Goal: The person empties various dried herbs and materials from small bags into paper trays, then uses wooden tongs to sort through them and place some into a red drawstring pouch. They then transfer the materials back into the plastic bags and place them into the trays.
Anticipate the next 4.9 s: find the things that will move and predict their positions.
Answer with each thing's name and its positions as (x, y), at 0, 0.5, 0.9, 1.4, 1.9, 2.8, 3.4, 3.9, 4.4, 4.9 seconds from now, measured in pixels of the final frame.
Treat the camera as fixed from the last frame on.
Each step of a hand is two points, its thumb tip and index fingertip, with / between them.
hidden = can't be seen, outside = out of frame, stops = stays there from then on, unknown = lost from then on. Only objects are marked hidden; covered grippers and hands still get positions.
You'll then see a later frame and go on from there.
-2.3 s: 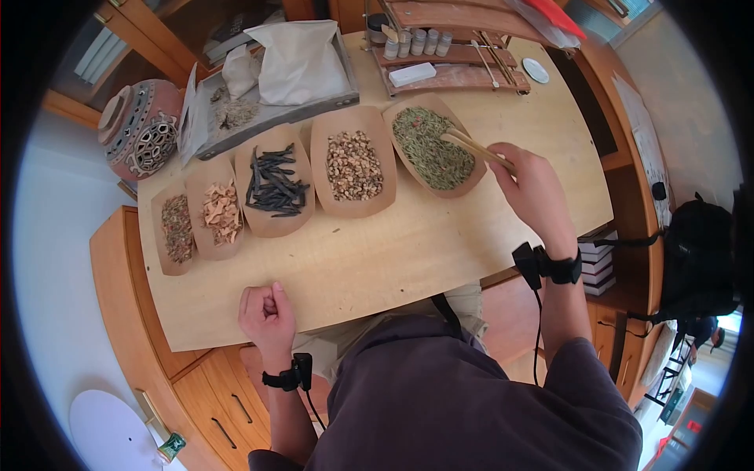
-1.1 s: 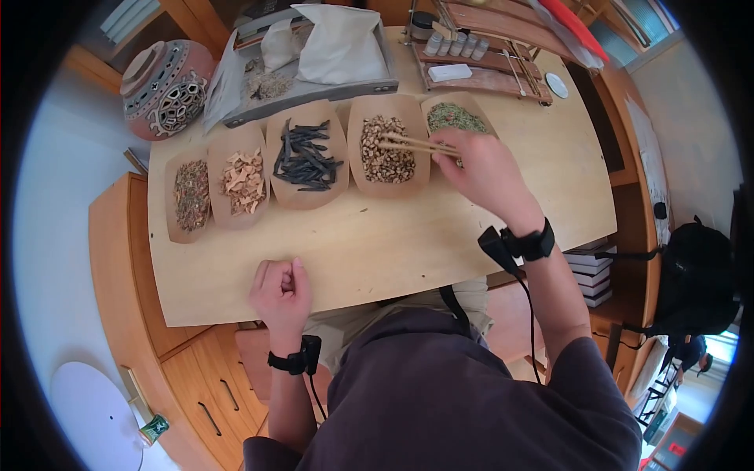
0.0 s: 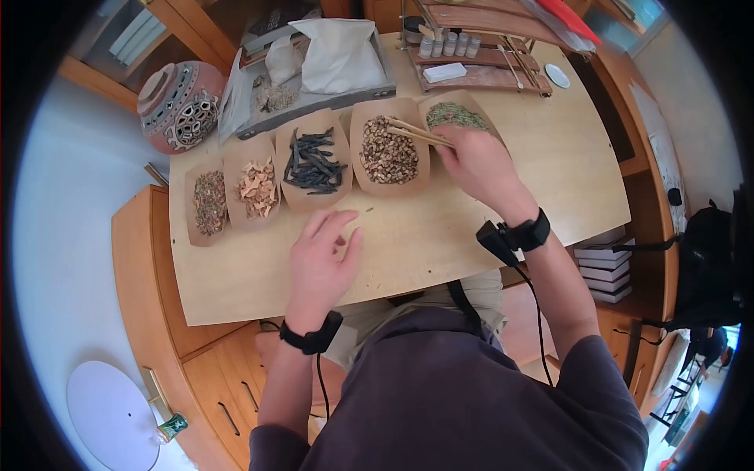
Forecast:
wooden tongs: (424, 135) (439, 171) (434, 151) (450, 197) (443, 196) (456, 182) (454, 181) (473, 194) (456, 199) (457, 205)
paper tray of light tan dried slices: (256, 186) (256, 186) (256, 186) (256, 186) (256, 186) (383, 245) (381, 239) (399, 234) (387, 234) (391, 240)
left hand: (359, 232)/(353, 220) (392, 199)/(393, 191) (394, 212)/(396, 200) (258, 236)/(276, 242) (250, 220)/(262, 233) (324, 276)/(339, 288) (329, 264)/(339, 248) (323, 272)/(328, 246) (308, 267)/(332, 247) (326, 265)/(337, 247)
right hand: (443, 149)/(438, 135) (467, 183)/(458, 173) (457, 164)/(453, 158) (473, 210)/(468, 195) (468, 223)/(465, 208) (443, 212)/(437, 210) (445, 217)/(435, 222) (454, 228)/(446, 235) (443, 233)/(438, 242) (444, 238)/(436, 243)

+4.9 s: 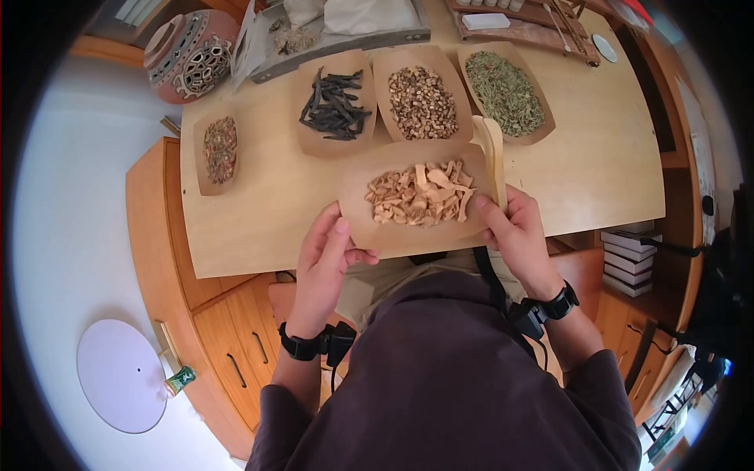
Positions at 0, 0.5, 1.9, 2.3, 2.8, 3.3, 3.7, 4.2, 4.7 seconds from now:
wooden tongs: (495, 164) (464, 199) (444, 206) (455, 220) (483, 204) (426, 192) (425, 194) (436, 191) (463, 226)
paper tray of light tan dried slices: (417, 195) (408, 203) stops
left hand: (341, 219)/(356, 198) (353, 227)/(334, 190) (355, 230)/(346, 196) stops
right hand: (478, 199)/(467, 203) (496, 217)/(489, 195) (485, 222)/(473, 205) (494, 234)/(483, 216) (511, 223)/(505, 208) (465, 205)/(454, 188) (458, 206)/(445, 185) (470, 206)/(459, 186) (496, 236)/(485, 220)

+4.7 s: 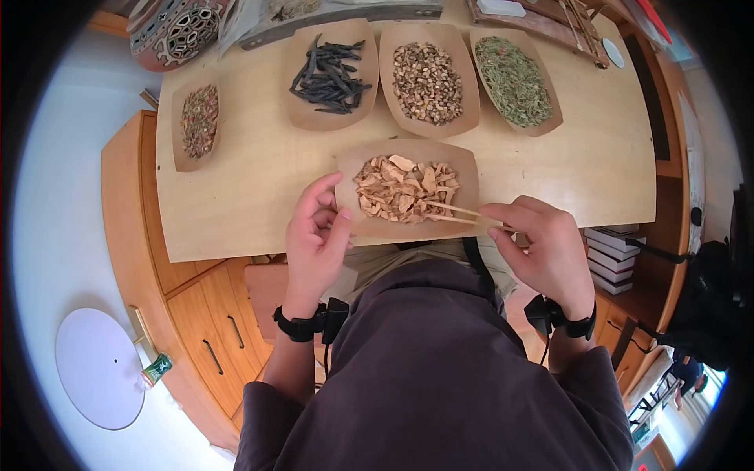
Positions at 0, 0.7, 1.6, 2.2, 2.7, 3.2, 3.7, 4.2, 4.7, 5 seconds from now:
wooden tongs: (467, 215) (454, 216) (492, 185) (485, 187) (521, 155) (523, 162) (518, 163) (517, 165) stops
paper tray of light tan dried slices: (406, 190) (407, 188) (407, 189) (405, 189) (403, 189) (368, 191) (246, 101) (255, 95) stops
left hand: (349, 211)/(336, 174) (350, 211)/(339, 174) (349, 214)/(338, 176) (348, 212)/(336, 176) (339, 187)/(338, 179) (293, 198)/(297, 190) (224, 159)/(223, 160) (250, 147)/(260, 144) (320, 115)/(329, 132) (303, 133)/(313, 148)
right hand: (500, 228)/(490, 211) (492, 226)/(480, 210) (516, 207)/(510, 187) (510, 207)/(504, 186) (523, 184)/(519, 170) (524, 189)/(520, 176) (522, 188)/(519, 175) stops

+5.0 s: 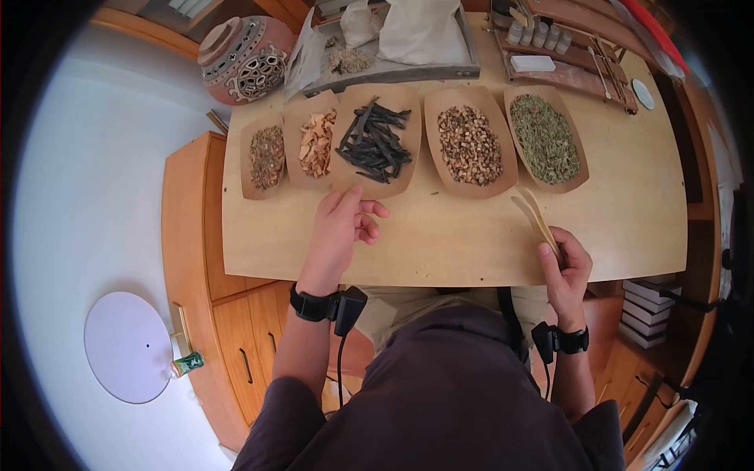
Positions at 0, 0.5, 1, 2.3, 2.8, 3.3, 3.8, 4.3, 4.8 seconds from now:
wooden tongs: (538, 221) (545, 219) (512, 232) (512, 230) (501, 227) (528, 256) (497, 271) (525, 252) (521, 251)
paper tray of black dried sticks: (375, 141) (411, 238) (451, 243) stops
left hand: (357, 184)/(365, 197) (356, 263)/(366, 275) (395, 240)/(395, 252) (445, 256)/(431, 221) (434, 253)/(446, 223) (431, 256)/(437, 226) (412, 244)/(412, 231) (439, 263)/(429, 227) (446, 265)/(458, 230)
right hand: (541, 244)/(542, 234) (542, 245)/(539, 234) (517, 254)/(515, 249) (538, 246)/(539, 234) (527, 244)/(527, 231) (557, 271)/(556, 254) (524, 283)/(525, 272) (546, 270)/(547, 257) (543, 264)/(545, 250)

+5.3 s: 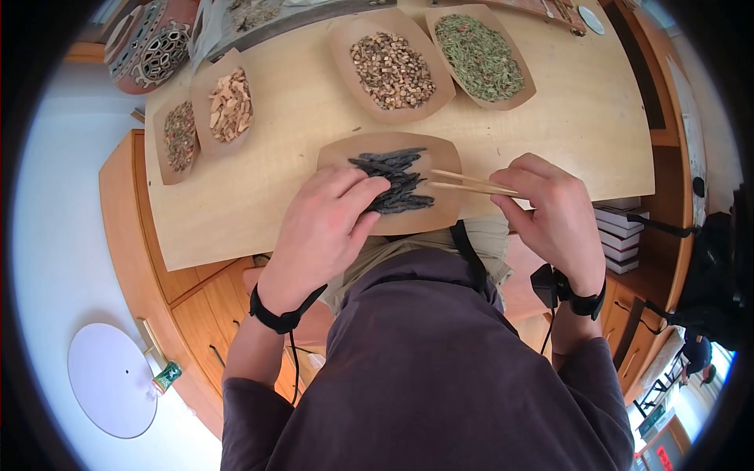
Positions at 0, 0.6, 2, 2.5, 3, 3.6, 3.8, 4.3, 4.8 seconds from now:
wooden tongs: (474, 185) (454, 177) (464, 203) (420, 180) (388, 177) (360, 172) (358, 173) (361, 180) (354, 182)
left hand: (370, 220)/(379, 190) (377, 226)/(378, 203) (336, 209)/(339, 189) (367, 226)/(340, 192) (375, 238)/(338, 203) (370, 239)/(340, 205) (370, 239)/(341, 204) (367, 238)/(324, 192) (370, 238)/(312, 175)
right hand: (503, 196)/(504, 183) (490, 191)/(491, 176) (504, 211)/(502, 193) (465, 189)/(461, 173) (431, 177)/(423, 162) (407, 160)/(402, 153) (403, 159)/(388, 150) (406, 168)/(389, 156) (410, 171)/(384, 157)

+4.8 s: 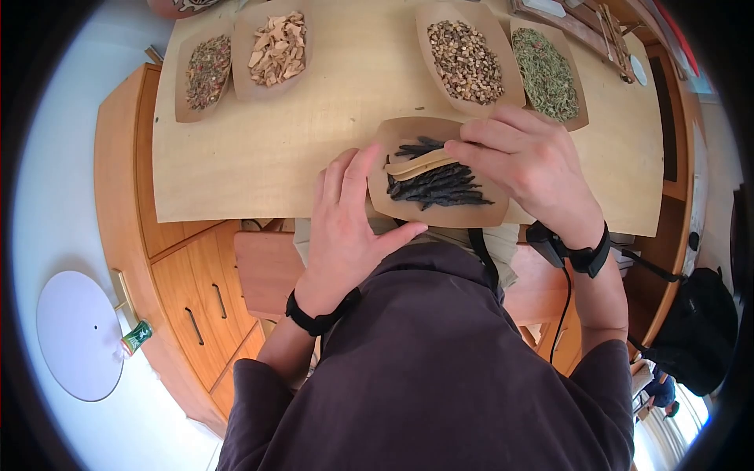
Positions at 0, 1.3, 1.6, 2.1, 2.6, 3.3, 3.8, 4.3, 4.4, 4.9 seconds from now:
wooden tongs: (426, 162) (480, 156) (515, 149) (540, 158) (537, 166) (536, 165) (536, 164) (537, 161) stops
paper tray of black dried sticks: (437, 173) (437, 173) (437, 173) (437, 173) (437, 173) (437, 173) (437, 173) (428, 170) (424, 171) (367, 131)
left hand: (414, 224)/(376, 143) (405, 198)/(385, 165) (398, 169)/(389, 161) (404, 155)/(399, 150) (446, 185)/(451, 145) (454, 203)/(484, 160) (449, 203)/(478, 161) (387, 146)/(375, 133) (379, 150)/(369, 144) (302, 147)/(303, 144)
right hand: (487, 167)/(467, 145) (521, 171)/(519, 150) (539, 176)/(543, 158) (544, 186)/(547, 175) (544, 191)/(546, 177) (542, 190)/(545, 176) (542, 188)/(545, 175) (542, 186)/(545, 172) stops

